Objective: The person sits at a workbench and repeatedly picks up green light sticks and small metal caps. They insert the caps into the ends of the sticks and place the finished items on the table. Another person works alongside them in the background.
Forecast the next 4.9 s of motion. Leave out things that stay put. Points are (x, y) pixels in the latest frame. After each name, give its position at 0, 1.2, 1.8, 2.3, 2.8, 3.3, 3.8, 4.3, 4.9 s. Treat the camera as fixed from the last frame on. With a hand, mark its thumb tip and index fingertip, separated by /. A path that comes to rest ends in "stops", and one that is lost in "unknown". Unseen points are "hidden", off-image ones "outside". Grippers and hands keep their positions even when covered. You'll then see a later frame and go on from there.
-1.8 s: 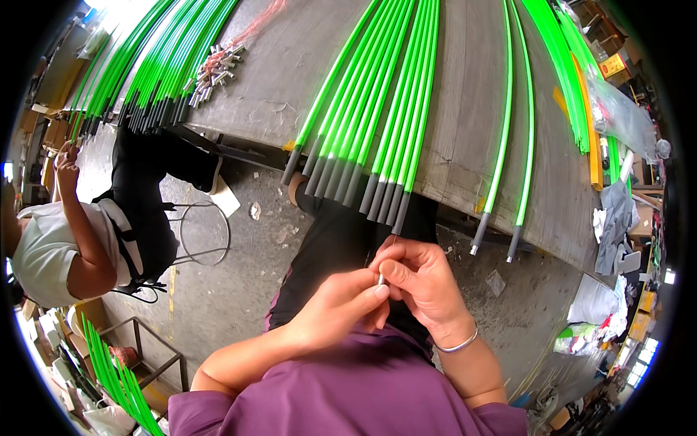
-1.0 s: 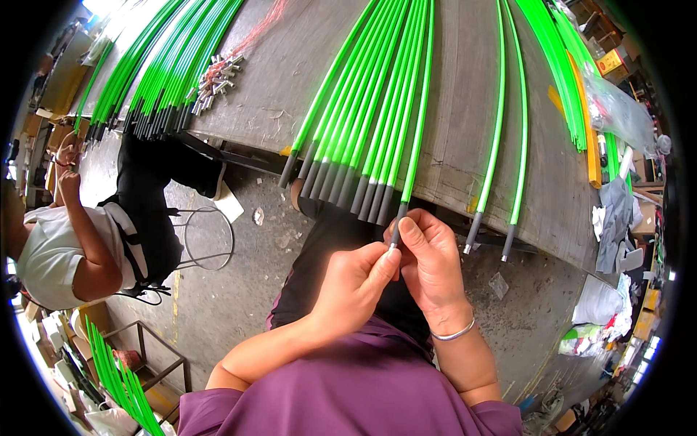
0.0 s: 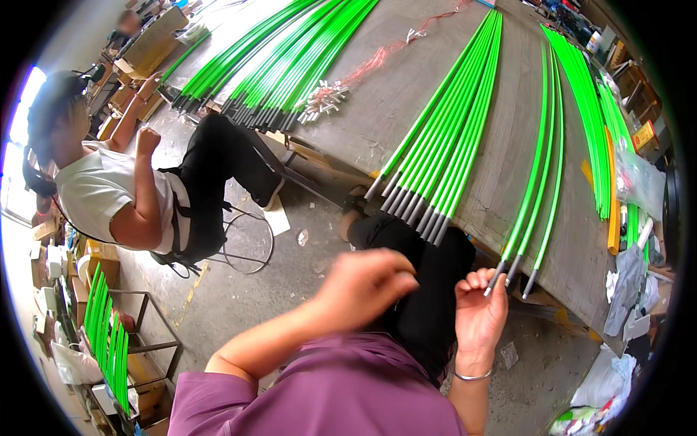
green light stick with black end: (537, 169) (539, 205) stops
green light stick with black end: (479, 131) (479, 131) (479, 131) (479, 131) (479, 131) (479, 161) (490, 179) (492, 186) (492, 186)
small metal cap with wire: (487, 293) (502, 299) stops
left hand: (407, 284)/(409, 272) (243, 190)/(242, 192) (207, 420)/(208, 421) (323, 354)/(331, 348) (399, 307)/(405, 335) (401, 335)/(377, 352) (409, 351)/(389, 367) (411, 359)/(400, 372) (410, 346)/(414, 355)
right hand: (508, 274)/(491, 279) (422, 311)/(414, 301) (318, 132)/(300, 137) (429, 364)/(413, 373) (404, 346)/(406, 332) (455, 251)/(439, 255) (436, 293)/(422, 302) (457, 282)/(444, 291) (452, 281)/(440, 292)

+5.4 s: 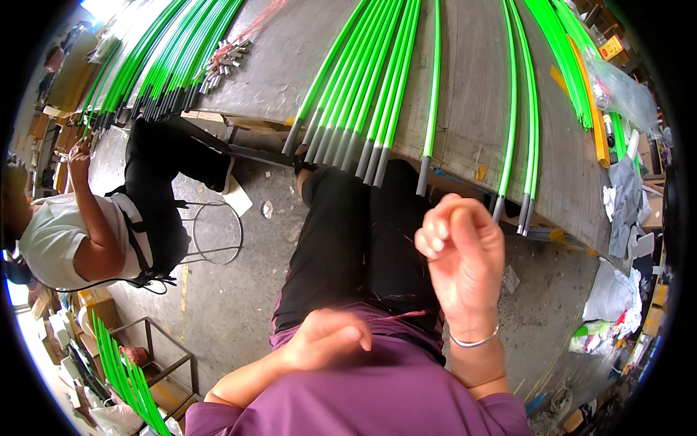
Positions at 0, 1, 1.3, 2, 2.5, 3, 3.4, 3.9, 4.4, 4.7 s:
green light stick with black end: (436, 96) (444, 99) (451, 94) (449, 85) (447, 87) (446, 85) (445, 80) stops
left hand: (360, 332)/(367, 345) (395, 324)/(400, 329) (394, 327)/(405, 326) (397, 308)/(405, 329) (406, 298)/(415, 320) (408, 285)/(412, 311) (412, 286)/(417, 311) stops
right hand: (466, 218)/(443, 204) (429, 242)/(410, 254) (429, 228)/(412, 238) (407, 273)/(398, 273) (420, 211)/(409, 235) (420, 219)/(408, 228) (402, 256)/(394, 261) (403, 243)/(399, 247) (411, 231)/(403, 244) (403, 250)/(401, 260)

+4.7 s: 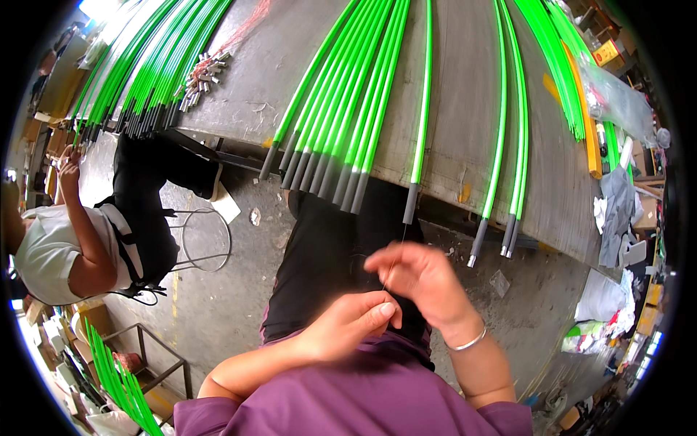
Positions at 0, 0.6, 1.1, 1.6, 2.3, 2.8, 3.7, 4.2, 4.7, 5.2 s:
right hand: (382, 272)/(381, 281) (384, 273)/(381, 283) (377, 287)/(375, 296) (384, 256)/(375, 251) (378, 285)/(372, 289) (383, 271)/(378, 279) (391, 254)/(382, 255) (398, 237)/(389, 239) (397, 234)/(386, 237) (401, 252)/(384, 250)

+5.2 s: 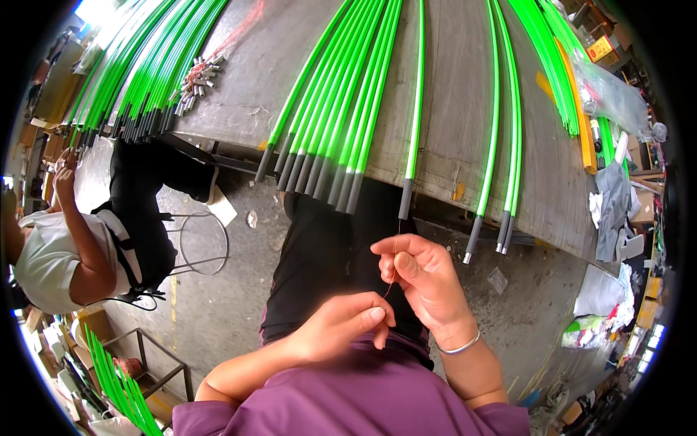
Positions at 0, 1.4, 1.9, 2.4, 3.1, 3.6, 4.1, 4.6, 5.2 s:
green light stick with black end: (418, 109) (417, 112) (418, 111) (417, 112) (416, 112) (407, 116) (409, 112) (454, 82) (477, 77)
small metal cap with wire: hidden (391, 286) (394, 261) (391, 262) (397, 247) (384, 235) (379, 248) (423, 248) (461, 248)
left hand: (382, 312)/(391, 325) (395, 292)/(394, 312) (401, 269)/(397, 291) (397, 272)/(393, 295) (400, 253)/(401, 280) (386, 238)/(391, 271) (383, 249)/(387, 279) (414, 279)/(406, 273) (206, 86)/(211, 78)
right hand: (396, 252)/(380, 251) (396, 251)/(389, 254) (401, 237)/(393, 240) (400, 234)/(394, 241) (429, 216)/(400, 221) (406, 204)/(381, 215) (387, 230)/(380, 228) (445, 223)/(422, 233) (422, 249)/(398, 251)

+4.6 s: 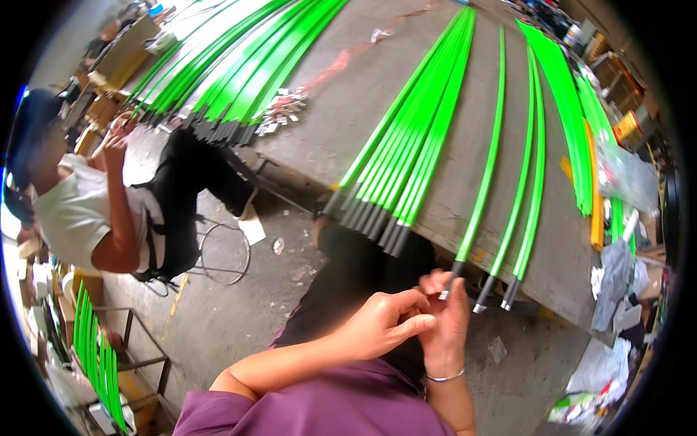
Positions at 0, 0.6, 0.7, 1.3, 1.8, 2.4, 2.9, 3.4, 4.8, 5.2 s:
green light stick with black end: (491, 163) (510, 161) stops
green light stick with black end: (448, 133) (448, 133) (448, 133) (448, 133) (448, 133) (448, 133) (448, 133) (448, 133) (448, 133) (434, 164)
small metal cap with wire: (444, 294) (475, 297) stops
left hand: (432, 319)/(425, 314) (289, 117)/(294, 112) (287, 117)/(293, 111) (291, 109)/(293, 99) (263, 124)/(259, 124) (209, 313)/(208, 318) outside (325, 366)/(333, 351) (358, 362)/(365, 371) (367, 351)/(370, 367)
right hand: (465, 278)/(444, 284) (439, 300)/(419, 298) (437, 301)/(417, 299) (421, 311)/(405, 309) (408, 309)/(394, 309) (325, 272)/(311, 270) (265, 170)/(251, 177) (359, 358)/(355, 371) (389, 267)/(363, 288) (388, 294)/(368, 286)

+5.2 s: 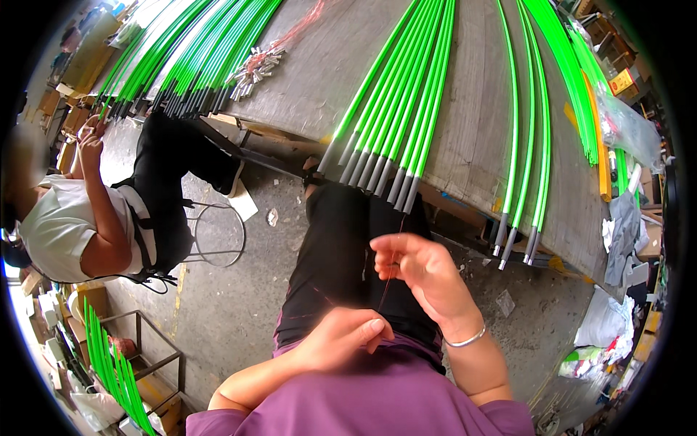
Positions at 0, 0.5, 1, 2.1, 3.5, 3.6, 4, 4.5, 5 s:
left hand: (384, 322)/(388, 340) (385, 299)/(390, 316) stops
right hand: (403, 256)/(377, 250) (385, 271)/(375, 271) (383, 251)/(380, 256) (379, 272)/(377, 277) (385, 262)/(383, 271) (392, 242)/(388, 249) (385, 267)/(378, 270) (383, 265)/(376, 263) (381, 269)/(373, 266)

